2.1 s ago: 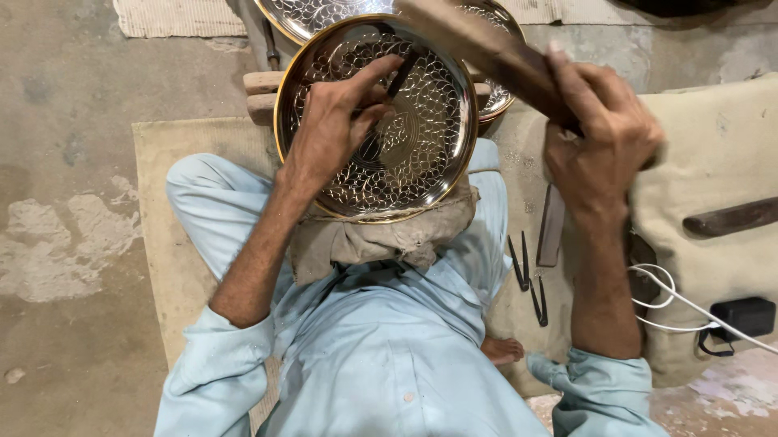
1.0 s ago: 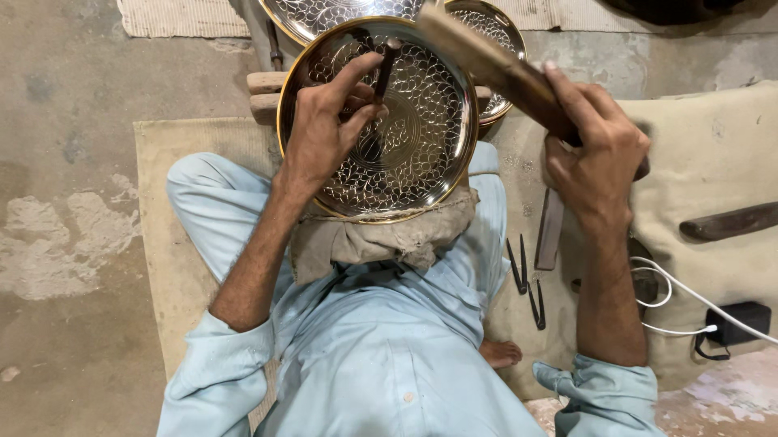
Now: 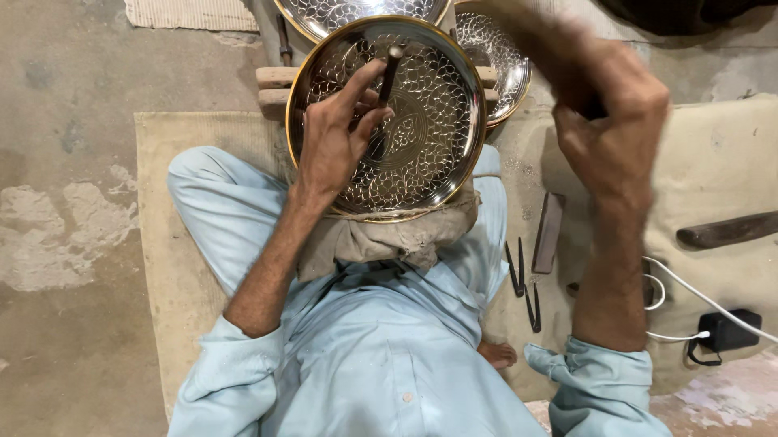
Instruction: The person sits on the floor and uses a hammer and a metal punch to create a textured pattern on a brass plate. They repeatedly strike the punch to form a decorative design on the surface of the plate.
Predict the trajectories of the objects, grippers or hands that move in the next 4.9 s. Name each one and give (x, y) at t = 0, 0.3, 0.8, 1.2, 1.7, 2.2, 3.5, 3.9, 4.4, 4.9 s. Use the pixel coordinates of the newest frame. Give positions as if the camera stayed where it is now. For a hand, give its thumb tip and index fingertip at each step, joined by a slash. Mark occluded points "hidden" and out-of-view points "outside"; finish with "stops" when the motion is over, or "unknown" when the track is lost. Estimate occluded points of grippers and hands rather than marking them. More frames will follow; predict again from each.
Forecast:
long wooden mallet stick: (559, 61) (528, 68) (530, 73) (572, 52) (541, 88) (530, 100) (554, 58) (572, 35) (534, 45) (513, 27)
dark metal punch: (389, 80) (377, 79) (372, 84) (403, 81) (378, 71) (405, 71) (384, 68) (378, 73) (365, 66) (346, 80)
left hand: (388, 107)/(384, 60) (379, 105)/(370, 61) (381, 107)/(362, 62) (389, 112)/(397, 67) (382, 97)/(377, 54) (393, 100)/(402, 57) (389, 99)/(379, 50) (386, 99)/(370, 53) (376, 90)/(352, 43) (369, 90)/(331, 62)
right hand: (563, 83)/(556, 36) (568, 79)/(546, 30) (571, 82)/(542, 34) (584, 98)/(590, 39) (572, 128)/(572, 75) (555, 112)/(542, 70) (587, 75)/(580, 21) (582, 56)/(561, 9) (581, 70)/(552, 17) (574, 49)/(548, 4)

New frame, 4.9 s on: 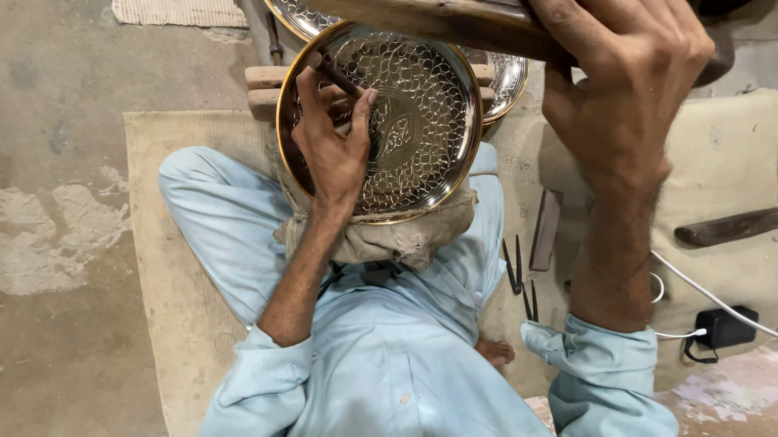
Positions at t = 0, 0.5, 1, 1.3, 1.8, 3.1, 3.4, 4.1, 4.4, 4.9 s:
long wooden mallet stick: (511, 27) (481, 27) (495, 14) (494, 22) (570, 27) (595, 84) (576, 155) (562, 226) (544, 171) (516, 157)
dark metal punch: (342, 80) (337, 87) (335, 84) (351, 75) (385, 52) (436, 92) (445, 108) (341, 65) (334, 81) (328, 66)
left hand: (364, 90)/(325, 62) (361, 92)/(323, 67) (363, 95)/(319, 64) (375, 88)/(335, 52) (384, 80)/(376, 33) (409, 105)/(448, 77) (410, 107)/(448, 94) (358, 92)/(345, 43) (350, 118)/(323, 55) (345, 99)/(317, 39)
right hand: (573, 49)/(547, 4) (538, 52)/(504, 19) (520, 39)/(502, 7) (565, 51)/(539, 14) (602, 58)/(582, 15) (546, 144)/(597, 105) (527, 178)/(573, 152) (503, 216)/(521, 213) (494, 207)/(506, 203) (491, 217)/(510, 199)

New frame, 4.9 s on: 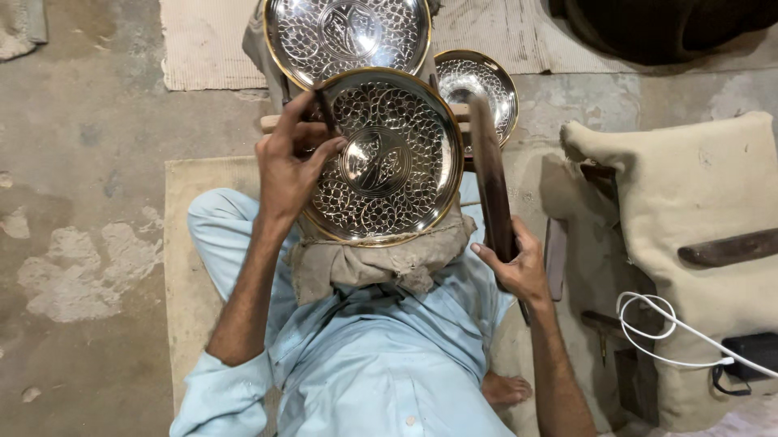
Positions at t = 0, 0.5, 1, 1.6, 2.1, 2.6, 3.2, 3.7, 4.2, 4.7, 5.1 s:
long wooden mallet stick: (491, 192) (517, 154) (483, 118) (489, 102) (487, 102) (478, 89) (468, 87) (445, 69) (394, 54) (350, 60) (355, 60)
dark metal punch: (327, 114) (378, 124) (387, 123) (389, 123) (388, 121) (376, 117) (368, 114) (338, 114) (307, 134) (298, 132) (299, 131)
left hand: (341, 139)/(319, 94) (368, 144)/(378, 107) (372, 145)/(389, 109) (375, 146)/(391, 111) (375, 147)/(391, 108) (367, 143)/(381, 102) (361, 143)/(368, 99) (346, 133)/(329, 97) (328, 142)/(296, 122) stops
right hand: (473, 245)/(489, 229) (477, 219)/(498, 195) (493, 176)/(514, 128) (504, 157)/(517, 102) (494, 147)/(505, 91) (504, 137)/(502, 80) (504, 130)/(492, 71) (473, 73)/(440, 35) (378, 55)/(325, 27) (326, 63)/(284, 28) (332, 57)/(293, 28)

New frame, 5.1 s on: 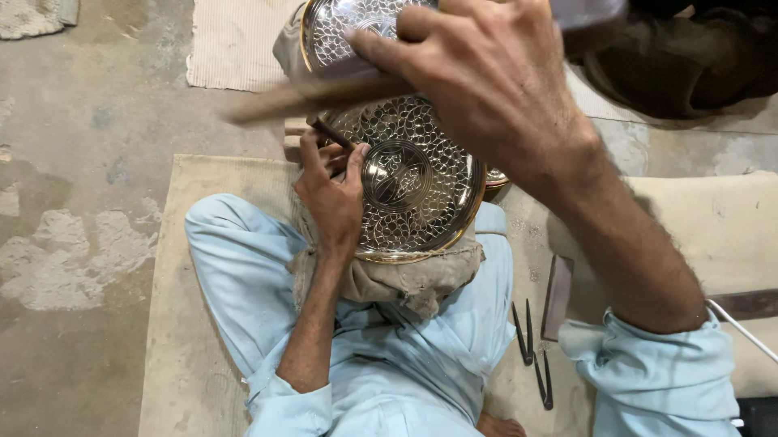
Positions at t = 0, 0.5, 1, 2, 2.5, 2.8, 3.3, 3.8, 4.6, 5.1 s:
long wooden mallet stick: (419, 68) (454, 63) (459, 74) (486, 88) (432, 52) (427, 58) (474, 75) (486, 88) (458, 100) (463, 98)
dark metal punch: (334, 135) (356, 116) (371, 120) (352, 129) (345, 136) (352, 135) (367, 129) (388, 133) (371, 136) (359, 138)
left hand: (360, 148)/(331, 128) (374, 140)/(348, 104) (373, 144)/(365, 108) (372, 153)/(343, 115) (369, 155)/(334, 121) (370, 154)/(335, 119) (375, 154)/(357, 114) (379, 159)/(381, 117) (373, 156)/(364, 119) (369, 157)/(349, 119)
right hand: (396, 62)/(364, 30) (465, 70)/(439, 19) (502, 87)/(478, 39) (524, 115)/(514, 64) (457, 70)/(436, 19) (439, 84)/(424, 42) (488, 99)/(466, 62) (504, 109)/(489, 81) (489, 108)/(472, 75) (498, 105)/(461, 68)

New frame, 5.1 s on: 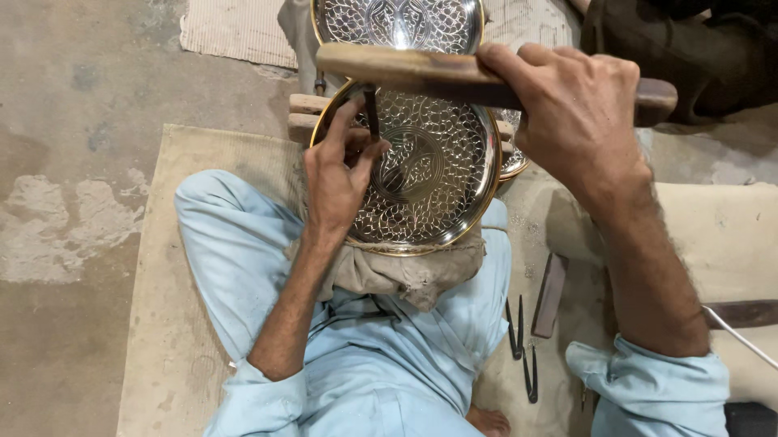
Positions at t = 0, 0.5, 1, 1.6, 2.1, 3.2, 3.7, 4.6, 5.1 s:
long wooden mallet stick: (489, 81) (501, 68) (508, 62) (456, 56) (451, 59) (499, 76) (483, 71) (503, 51) (492, 77)
dark metal punch: (372, 117) (379, 106) (374, 107) (351, 116) (349, 125) (396, 105) (395, 106) (380, 113) (378, 118)
left hand: (381, 138)/(363, 95) (384, 138)/(374, 90) (380, 130)/(367, 86) (370, 133)/(338, 95) (371, 137)/(335, 108) (390, 135)/(394, 90) (384, 135)/(391, 88) (379, 139)/(375, 93) (379, 144)/(372, 100)
right hand: (525, 91)/(491, 48) (526, 88)/(505, 39) (521, 75)/(494, 30) (473, 60)/(450, 36) (455, 49)/(426, 37) (545, 89)/(529, 50) (527, 86)/(516, 50) (529, 75)/(521, 26) (525, 81)/(508, 45)

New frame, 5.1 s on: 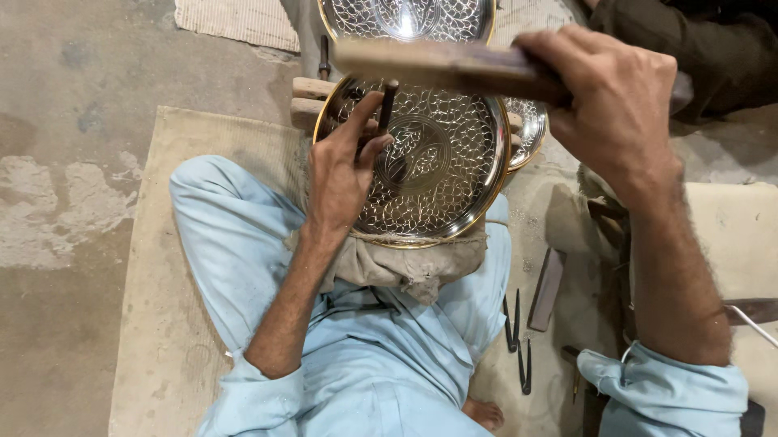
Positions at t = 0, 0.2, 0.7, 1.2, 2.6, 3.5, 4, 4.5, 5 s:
long wooden mallet stick: (508, 73) (532, 43) (451, 33) (428, 55) (461, 49) (527, 73) (522, 119) (524, 158) (577, 190)
dark metal punch: (385, 110) (380, 111) (347, 123) (337, 133) (344, 125) (393, 100) (426, 122) (437, 147) (439, 158)
left hand: (385, 137)/(380, 91) (384, 138)/(372, 91) (369, 139)/(339, 107) (366, 142)/(331, 120) (370, 134)/(334, 107) (392, 130)/(386, 89) (406, 149)/(427, 106) (406, 160)/(443, 136) (406, 156)/(443, 147)
right hand: (541, 78)/(527, 39) (544, 89)/(527, 39) (481, 44)/(473, 22) (474, 48)/(454, 27) (506, 39)/(492, 13) (570, 82)/(557, 56) (558, 146)/(561, 133) (544, 203)/(552, 177) (532, 195)/(549, 185)

